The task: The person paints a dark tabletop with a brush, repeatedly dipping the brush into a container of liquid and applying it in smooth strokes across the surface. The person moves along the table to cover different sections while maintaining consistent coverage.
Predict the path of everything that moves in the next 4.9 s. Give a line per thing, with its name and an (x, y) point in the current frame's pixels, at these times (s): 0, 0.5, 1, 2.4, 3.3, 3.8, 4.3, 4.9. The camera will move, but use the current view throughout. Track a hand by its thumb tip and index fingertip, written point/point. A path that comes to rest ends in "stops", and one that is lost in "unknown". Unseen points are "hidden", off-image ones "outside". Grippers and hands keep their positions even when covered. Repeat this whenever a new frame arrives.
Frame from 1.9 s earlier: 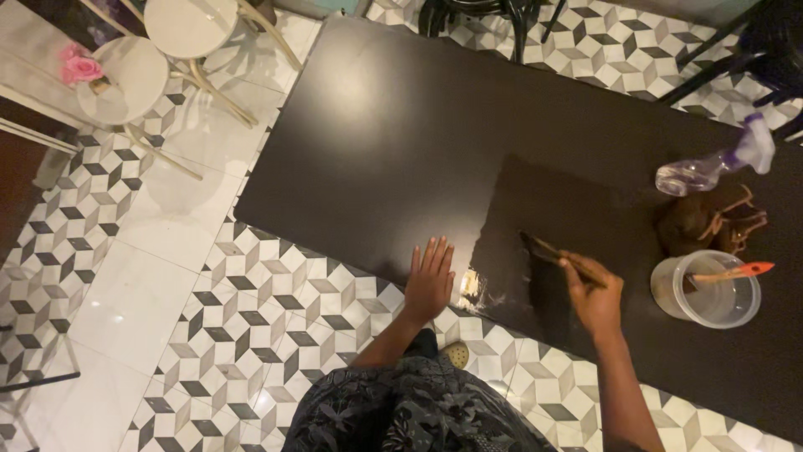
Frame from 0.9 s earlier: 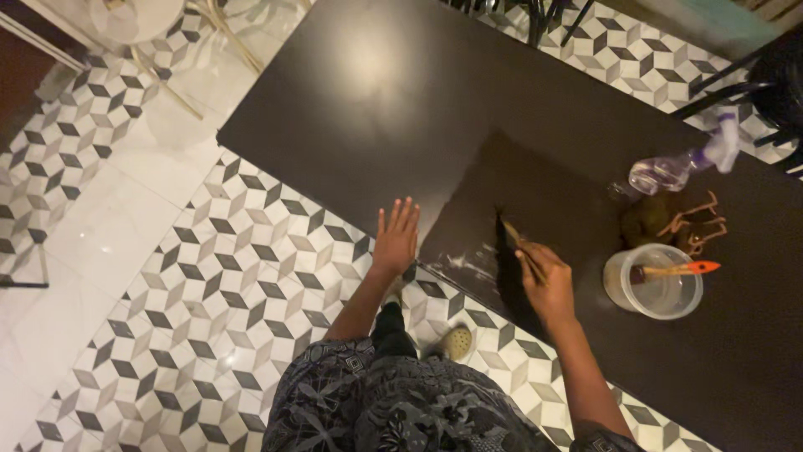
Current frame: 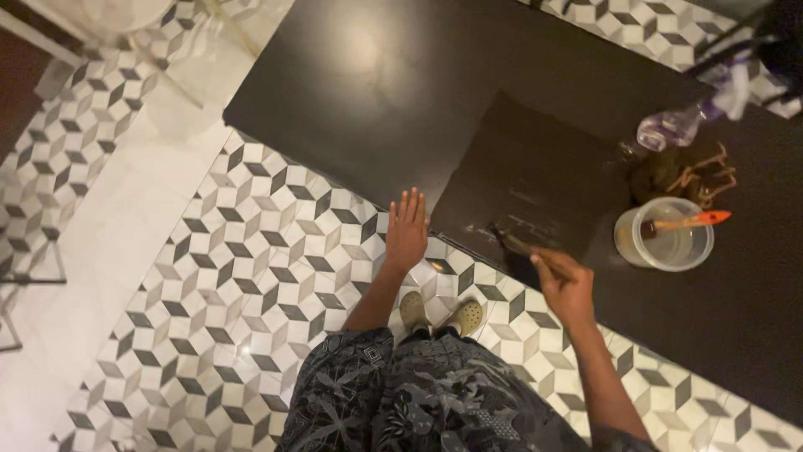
wooden-handled paintbrush with dark bristles: (527, 251) (531, 213) (526, 265) (687, 243) (576, 210) (544, 228) (537, 255) (550, 209)
left hand: (427, 221)/(420, 195) (420, 220)/(415, 193) (425, 221)/(421, 194) (625, 277)/(623, 240) (510, 263)/(501, 233) (471, 259)/(460, 230) (432, 224)/(418, 196) (410, 201)/(397, 181)
right hand: (536, 259)/(535, 249) (528, 222)/(532, 211) (533, 276)/(536, 266) (683, 238)/(680, 236) (585, 220)/(586, 209) (547, 238)/(547, 227) (543, 262)/(542, 252) (552, 216)/(553, 207)

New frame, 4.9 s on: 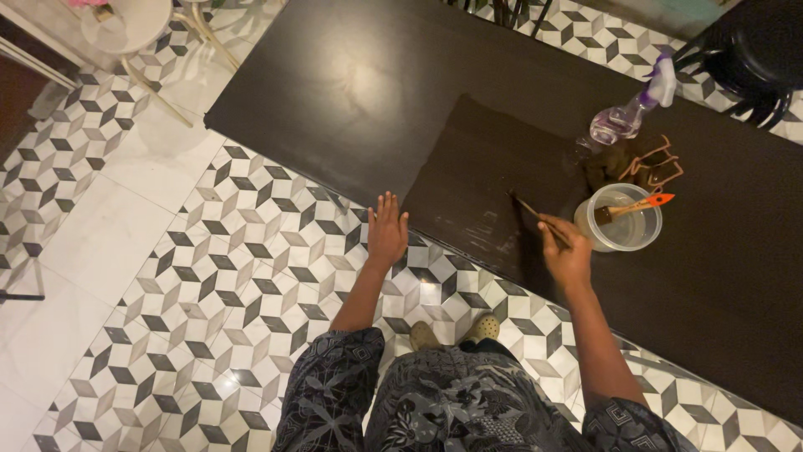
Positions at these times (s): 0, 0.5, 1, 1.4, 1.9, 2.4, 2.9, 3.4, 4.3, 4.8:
wooden-handled paintbrush with dark bristles: (540, 218) (525, 263) (553, 236) (568, 173) (538, 209) (519, 247) (537, 231) (553, 190) (516, 246) (555, 261)
left hand: (405, 214)/(393, 196) (403, 217)/(393, 198) (403, 217)/(392, 202) (405, 213)/(392, 202) (408, 218)/(391, 201) (410, 217)/(392, 201) (408, 213)/(392, 202) (406, 211)/(392, 198) (415, 213)/(397, 197) (464, 253)/(451, 224)
right hand: (542, 226)/(542, 217) (527, 272)/(527, 261) (557, 243)/(555, 235) (570, 177)/(571, 170) (540, 217)/(540, 208) (522, 255)/(520, 244) (539, 235)/(539, 227) (556, 194)/(558, 187) (521, 256)/(520, 245) (560, 265)/(559, 257)

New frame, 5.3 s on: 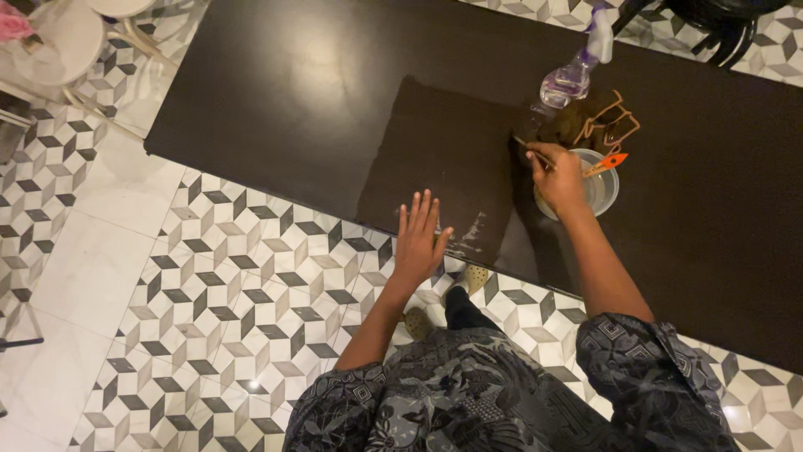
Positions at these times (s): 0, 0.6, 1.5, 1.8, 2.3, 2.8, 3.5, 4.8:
wooden-handled paintbrush with dark bristles: (534, 152) (503, 198) (532, 149) (526, 155) (503, 221) (520, 214) (526, 157) (526, 181)
right hand: (530, 154)/(530, 145) (506, 208)/(505, 198) (531, 150)/(531, 146) (524, 161)/(523, 150) (505, 231)/(501, 219) (522, 217)/(520, 211) (521, 165)/(520, 154) (520, 186)/(520, 179)

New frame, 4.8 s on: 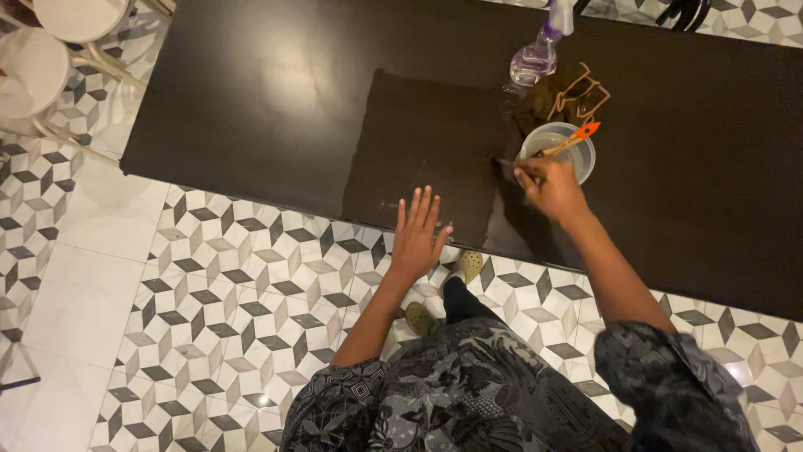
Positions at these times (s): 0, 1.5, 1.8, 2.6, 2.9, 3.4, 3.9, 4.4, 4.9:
wooden-handled paintbrush with dark bristles: (523, 167) (499, 233) (520, 184) (493, 235) (520, 193) (505, 182) (508, 226) (540, 178) (529, 114)
left hand: (449, 229)/(434, 196) (446, 232)/(430, 201) (446, 232)/(431, 203) (445, 232)/(431, 201) (447, 232)/(433, 203) (450, 228)/(436, 198) (452, 223)/(437, 194) (451, 217)/(433, 188) (427, 185)/(407, 159)
right hand: (518, 172)/(517, 165) (509, 240)/(503, 235) (521, 187)/(518, 181) (498, 241)/(492, 233) (526, 194)/(522, 188) (507, 196)/(499, 181) (517, 231)/(513, 222) (544, 181)/(543, 173) (534, 120)/(532, 110)

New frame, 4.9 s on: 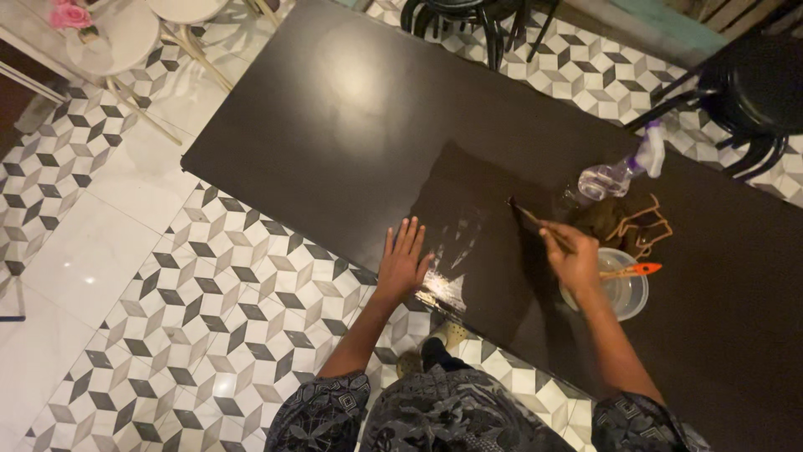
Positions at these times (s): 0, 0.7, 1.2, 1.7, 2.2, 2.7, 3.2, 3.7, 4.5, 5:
wooden-handled paintbrush with dark bristles: (541, 225) (506, 258) (480, 304) (522, 247) (503, 206) (465, 290) (495, 243) (492, 196) (445, 295) (486, 233)
left hand: (431, 256)/(420, 226) (402, 248)/(390, 223) (395, 244)/(390, 220) (391, 253)/(390, 228) stops
right hand: (544, 232)/(544, 222) (507, 268)/(506, 256) (481, 312)/(482, 301) (525, 251)/(528, 244) (500, 215)/(500, 203) (464, 299)/(463, 289) (498, 245)/(499, 238) (489, 201)/(490, 189) (444, 306)/(443, 295) (487, 235)/(489, 228)

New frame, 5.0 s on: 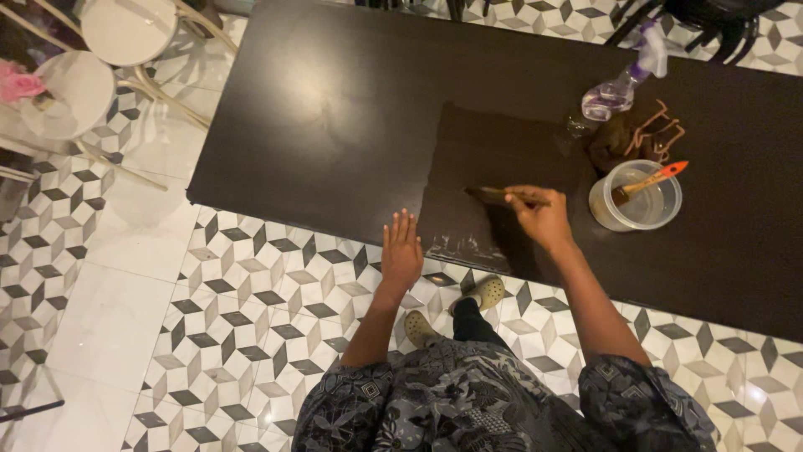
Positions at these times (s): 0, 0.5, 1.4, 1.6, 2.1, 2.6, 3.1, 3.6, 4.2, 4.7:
wooden-handled paintbrush with dark bristles: (507, 196) (498, 171) (494, 246) (504, 222) (518, 150) (492, 208) (486, 275) (510, 183) (502, 174) (489, 266)
right hand: (509, 198)/(508, 190) (497, 178)/(495, 168) (503, 249)/(500, 241) (511, 226)/(508, 217) (519, 154)/(519, 145) (495, 220)/(489, 206) (493, 285)/(486, 272) (516, 188)/(516, 179) (506, 190)/(500, 174) (499, 285)/(492, 271)

